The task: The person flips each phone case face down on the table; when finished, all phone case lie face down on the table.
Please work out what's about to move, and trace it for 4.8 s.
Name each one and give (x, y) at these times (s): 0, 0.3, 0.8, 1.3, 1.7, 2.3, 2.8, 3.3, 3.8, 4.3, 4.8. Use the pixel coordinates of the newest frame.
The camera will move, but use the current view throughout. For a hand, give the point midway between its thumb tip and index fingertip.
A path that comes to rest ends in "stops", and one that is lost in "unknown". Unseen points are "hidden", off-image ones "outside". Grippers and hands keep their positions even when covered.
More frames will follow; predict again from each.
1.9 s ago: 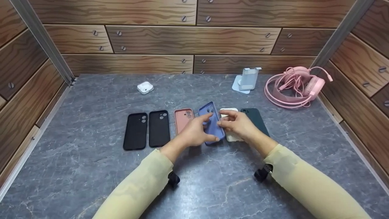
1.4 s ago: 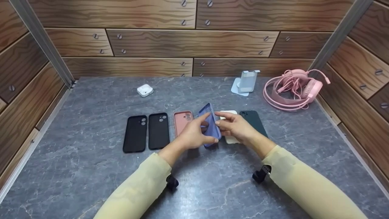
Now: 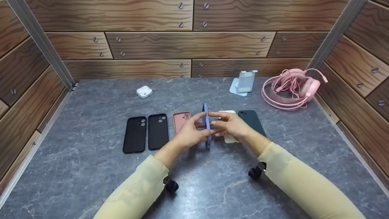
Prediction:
left hand: (215, 124) (212, 122) (211, 121) (209, 120) (206, 120) (205, 120) (206, 123) (206, 125) stops
right hand: (215, 121) (213, 122) (216, 121) (219, 119) (221, 116) (221, 116) (222, 120) stops

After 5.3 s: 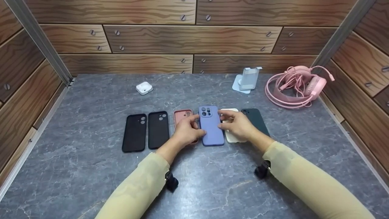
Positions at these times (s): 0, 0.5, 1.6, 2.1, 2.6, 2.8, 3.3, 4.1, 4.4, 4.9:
left hand: (208, 126) (208, 127) (183, 119) (184, 122) (185, 124) (186, 125) (185, 125) (184, 126) (183, 125) (184, 123)
right hand: (223, 121) (223, 122) (202, 119) (199, 124) (198, 126) stops

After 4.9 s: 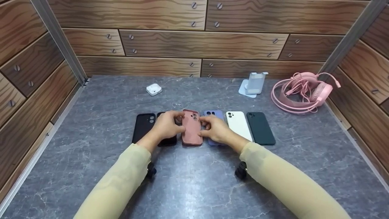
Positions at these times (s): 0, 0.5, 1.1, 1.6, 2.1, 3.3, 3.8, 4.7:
pink phone case: (192, 128) (192, 127) (192, 127) (194, 126) (195, 125) (201, 125) stops
left hand: (190, 123) (191, 122) (191, 122) (192, 121) (198, 121) (208, 124) (210, 125) (206, 123)
right hand: (204, 129) (204, 128) (201, 127) (202, 126) (205, 118) (206, 117) (207, 116) (209, 115)

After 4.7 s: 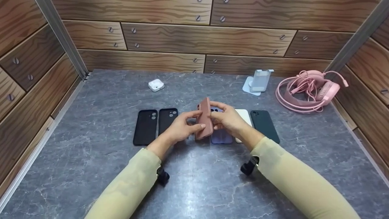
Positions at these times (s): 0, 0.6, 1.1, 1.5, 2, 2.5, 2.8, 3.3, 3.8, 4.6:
pink phone case: (204, 119) (198, 114) (196, 118) (196, 121) (196, 122) stops
left hand: (209, 120) (201, 113) (196, 115) (196, 117) (196, 118) stops
right hand: (212, 112) (212, 110) (210, 115) (210, 118) (210, 119) (210, 118) (209, 119) (209, 121) stops

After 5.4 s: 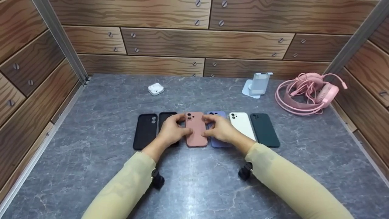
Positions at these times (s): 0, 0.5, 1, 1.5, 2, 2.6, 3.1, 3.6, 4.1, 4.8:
left hand: (195, 124) (189, 118) (169, 119) (167, 124) stops
right hand: (207, 128) (208, 125) (197, 121) (182, 124) (182, 127) (182, 129) stops

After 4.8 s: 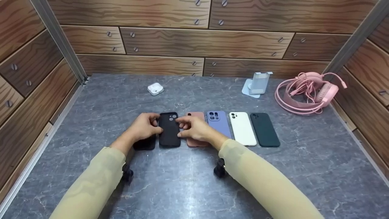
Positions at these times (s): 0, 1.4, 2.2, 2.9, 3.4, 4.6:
black phone case: (170, 130) (172, 127) (173, 127) (174, 127) (176, 128) (178, 127)
left hand: (167, 125) (173, 119) (175, 119) (177, 120) (184, 123) (186, 125)

